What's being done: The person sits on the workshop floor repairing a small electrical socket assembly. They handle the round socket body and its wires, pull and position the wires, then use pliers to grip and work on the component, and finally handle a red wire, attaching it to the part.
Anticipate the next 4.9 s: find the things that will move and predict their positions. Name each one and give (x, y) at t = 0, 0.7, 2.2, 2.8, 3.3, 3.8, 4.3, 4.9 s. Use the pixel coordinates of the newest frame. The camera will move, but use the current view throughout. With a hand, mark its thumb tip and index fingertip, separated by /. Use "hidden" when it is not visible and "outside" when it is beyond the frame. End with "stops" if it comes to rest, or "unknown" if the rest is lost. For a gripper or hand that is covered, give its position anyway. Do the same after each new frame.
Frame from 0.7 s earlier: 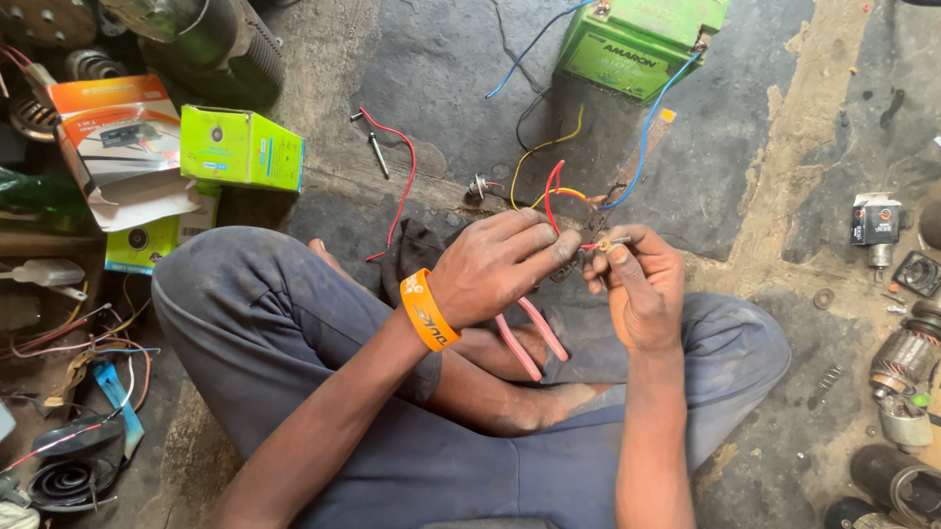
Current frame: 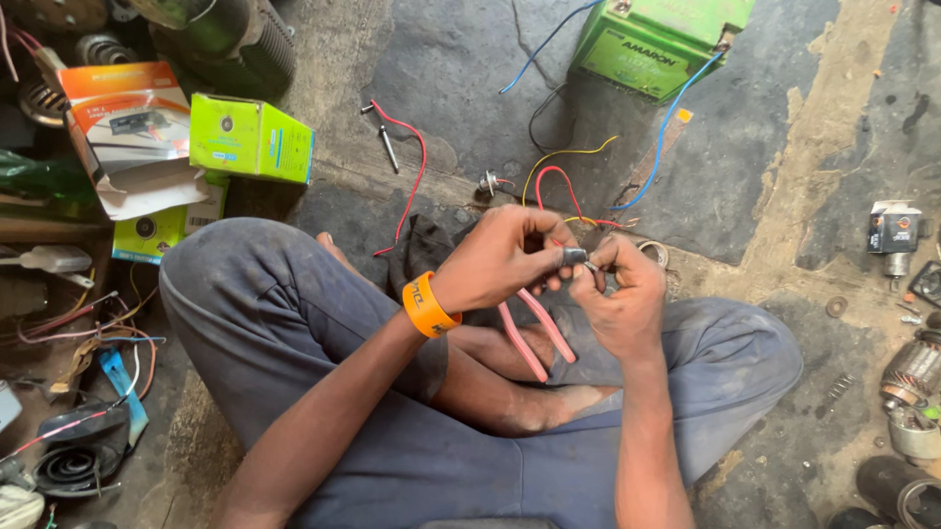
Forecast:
socket assembly with red and yellow wires: (576, 256) (580, 251) (578, 253) (569, 252) (564, 235) (582, 265) (559, 275) (565, 283)
left hand: (575, 254)/(571, 264) (561, 245)/(556, 243) (557, 276)/(582, 243) (558, 242)/(567, 255) (551, 239)/(569, 229) (563, 268)/(577, 252) (547, 274)/(548, 288) (556, 290)/(546, 290)
right hand: (579, 267)/(594, 272) (629, 239)/(634, 249) (591, 258)/(602, 257) (600, 266)/(601, 267) (614, 258)/(609, 246) (595, 270)/(591, 262) (647, 244)/(648, 254) (585, 277)/(595, 266)

